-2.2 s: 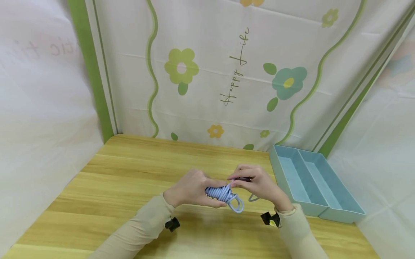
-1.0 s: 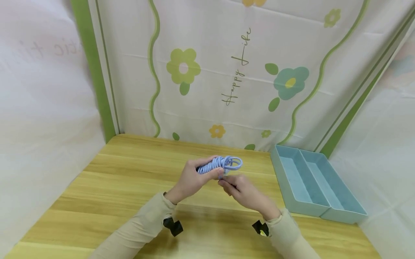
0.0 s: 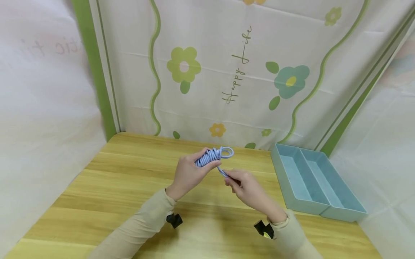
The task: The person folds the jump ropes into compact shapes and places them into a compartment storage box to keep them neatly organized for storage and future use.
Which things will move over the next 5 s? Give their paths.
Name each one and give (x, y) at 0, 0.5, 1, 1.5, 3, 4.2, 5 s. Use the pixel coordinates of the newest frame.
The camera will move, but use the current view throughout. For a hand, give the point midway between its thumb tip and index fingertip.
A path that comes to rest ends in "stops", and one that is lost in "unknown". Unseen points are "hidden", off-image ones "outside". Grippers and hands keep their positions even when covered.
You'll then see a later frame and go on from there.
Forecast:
light blue jump rope: (208, 158) (212, 162) (217, 174) (211, 166) (211, 162) (213, 167) (212, 167)
left hand: (216, 159) (217, 164) (224, 179) (217, 169) (217, 164) (219, 169) (218, 169)
right hand: (223, 180) (230, 178) (225, 176) (234, 160) (231, 167) (228, 173) (235, 165)

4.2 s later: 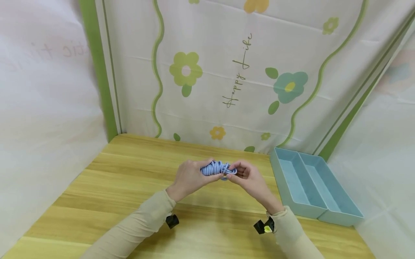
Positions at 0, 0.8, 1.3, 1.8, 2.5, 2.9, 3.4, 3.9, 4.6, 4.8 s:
light blue jump rope: (213, 168) (213, 168) (205, 163) (200, 151) (199, 149) (200, 150) (201, 151) (207, 153) (225, 158) (229, 160)
left hand: (218, 171) (218, 171) (210, 165) (205, 151) (204, 150) (203, 151) (205, 151) (214, 154) (222, 156) (225, 158)
right hand: (228, 175) (234, 167) (239, 174) (221, 185) (224, 187) (223, 190) (227, 188) (236, 170) (231, 164) (229, 164)

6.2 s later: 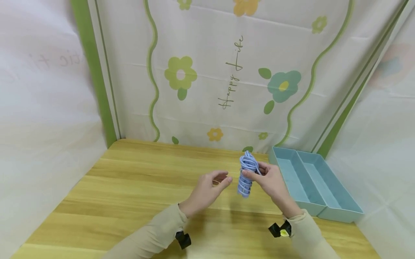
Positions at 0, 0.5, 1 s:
light blue jump rope: (246, 174) (284, 162) (298, 178)
left hand: (232, 177) (217, 172) (211, 171)
right hand: (245, 169) (284, 158) (300, 177)

